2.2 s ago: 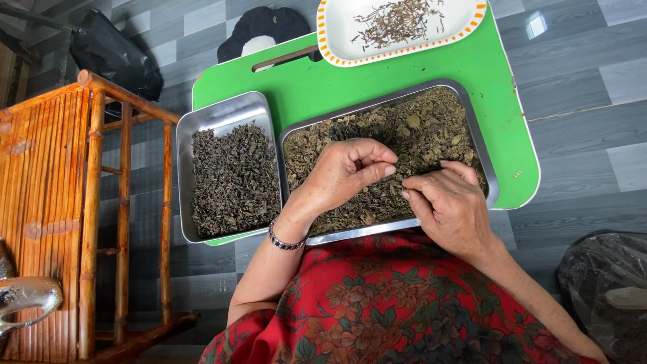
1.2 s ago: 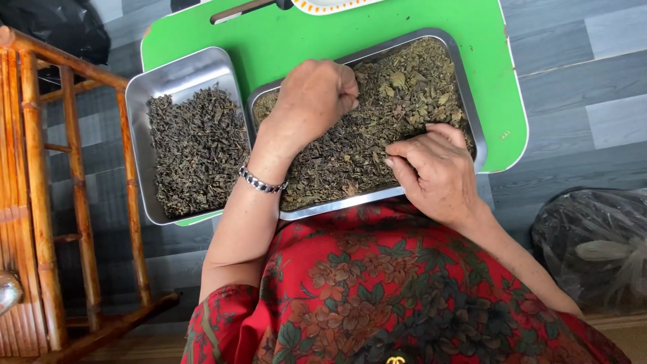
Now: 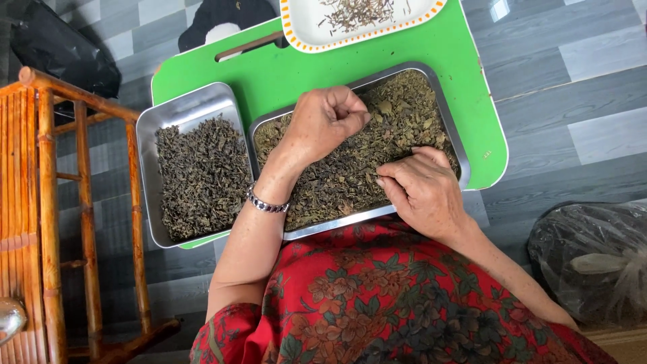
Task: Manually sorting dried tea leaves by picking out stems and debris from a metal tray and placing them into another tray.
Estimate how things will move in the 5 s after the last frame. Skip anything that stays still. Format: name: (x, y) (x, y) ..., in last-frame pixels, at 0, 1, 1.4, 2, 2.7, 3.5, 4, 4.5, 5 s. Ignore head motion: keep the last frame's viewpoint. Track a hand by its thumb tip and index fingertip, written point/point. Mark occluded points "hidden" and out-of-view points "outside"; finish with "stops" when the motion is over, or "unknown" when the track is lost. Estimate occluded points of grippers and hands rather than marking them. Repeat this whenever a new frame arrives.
small dark dried tea leaf: (369, 114) (359, 104) (213, 135) hidden hidden hidden hidden hidden hidden
small dark dried tea leaf: hidden hidden hidden hidden hidden (378, 119) (344, 117) (194, 164) hidden
left hand: (362, 120)/(366, 119) (351, 108)/(357, 94) (209, 139)/(211, 131) (350, 126)/(356, 128) (385, 125)/(385, 113) (369, 125)/(379, 119) (336, 118)/(341, 115) (192, 168)/(189, 162) (203, 171)/(198, 164)
right hand: (382, 177)/(380, 173) (381, 179)/(379, 172) (381, 177)/(380, 173) (381, 178)/(381, 174) (381, 180)/(380, 175) (378, 174)/(381, 174) (379, 173)/(382, 174) (394, 116)/(392, 116) (396, 113)/(374, 109)

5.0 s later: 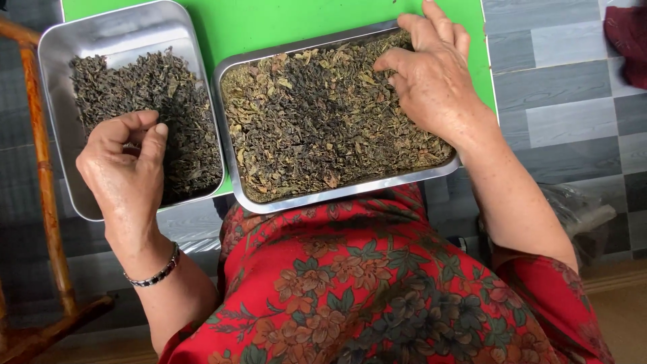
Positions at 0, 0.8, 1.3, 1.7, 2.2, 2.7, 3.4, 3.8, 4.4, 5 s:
small dried tea leaf piece: hidden hidden (376, 120) (384, 139) (364, 138) hidden hidden hidden hidden hidden
left hand: (159, 127)/(152, 117) (167, 131)/(162, 121) (347, 150)/(344, 138) (387, 140)/(386, 142) (358, 136)/(363, 146) (176, 116)/(166, 141) (336, 65)/(349, 72) (330, 70)/(344, 83) (335, 53)/(345, 72) (347, 58)/(357, 63)
right hand: (402, 78)/(381, 71) (399, 70)/(388, 70) (379, 124)/(380, 115) (388, 140)/(384, 136) (398, 140)/(396, 138) (384, 154)/(390, 153) (380, 165)/(383, 160) stops

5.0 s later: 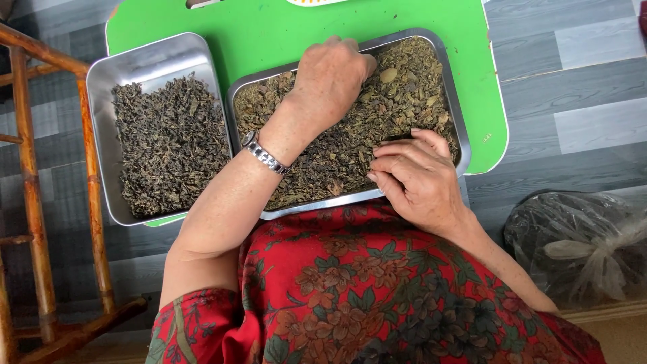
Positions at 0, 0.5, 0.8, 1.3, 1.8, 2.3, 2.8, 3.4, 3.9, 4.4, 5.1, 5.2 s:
dark curled tea leaf with stem: hidden hidden hidden hidden hidden hidden hidden (365, 122) (358, 138) (364, 148) (365, 154) (365, 154)
left hand: (345, 73)/(355, 77) (332, 64)/(346, 67) (345, 74)/(349, 84) (362, 114)/(359, 106) (354, 100)/(348, 112) (345, 104)/(351, 107) (347, 104)/(351, 109) (357, 127)/(353, 121) (362, 143)/(360, 142) (363, 152)/(363, 153) (367, 161)/(366, 157) (366, 161)/(365, 159)
right hand: (370, 170)/(374, 168) (369, 170)/(373, 168) (368, 171)/(374, 170) (366, 171)/(372, 169) (364, 173)/(368, 172) (363, 173)/(368, 173) (364, 173)/(368, 174) (374, 152)/(372, 130) (366, 150)/(359, 139) (371, 152)/(367, 146) stops

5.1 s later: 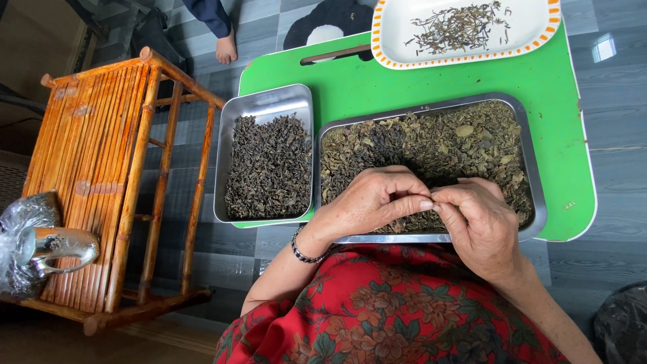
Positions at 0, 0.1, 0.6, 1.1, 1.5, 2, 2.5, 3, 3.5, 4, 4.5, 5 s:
dark curled tea leaf with stem: (432, 197) (432, 197) (430, 201) (427, 202) (429, 203) (427, 202) (274, 164) hidden hidden hidden hidden hidden
left hand: (433, 204)/(433, 201) (431, 204)/(431, 202) (430, 205)/(430, 202) (425, 203)/(429, 200) (426, 204)/(431, 201) (427, 206)/(431, 202) (276, 168)/(271, 167) (372, 132)/(373, 146) (385, 127)/(391, 132) (405, 131)/(408, 138) (365, 147)/(370, 133) (245, 162)/(246, 161)
right hand: (437, 198)/(436, 195) (436, 200)/(437, 196) (436, 202)/(435, 199) (433, 201)/(434, 192) (432, 202)/(429, 194) (437, 205)/(429, 200) (440, 212)/(434, 210) (436, 216)/(436, 212) (435, 217)/(436, 214) (439, 219)/(436, 216) (460, 208)/(454, 206) (500, 172)/(504, 168)

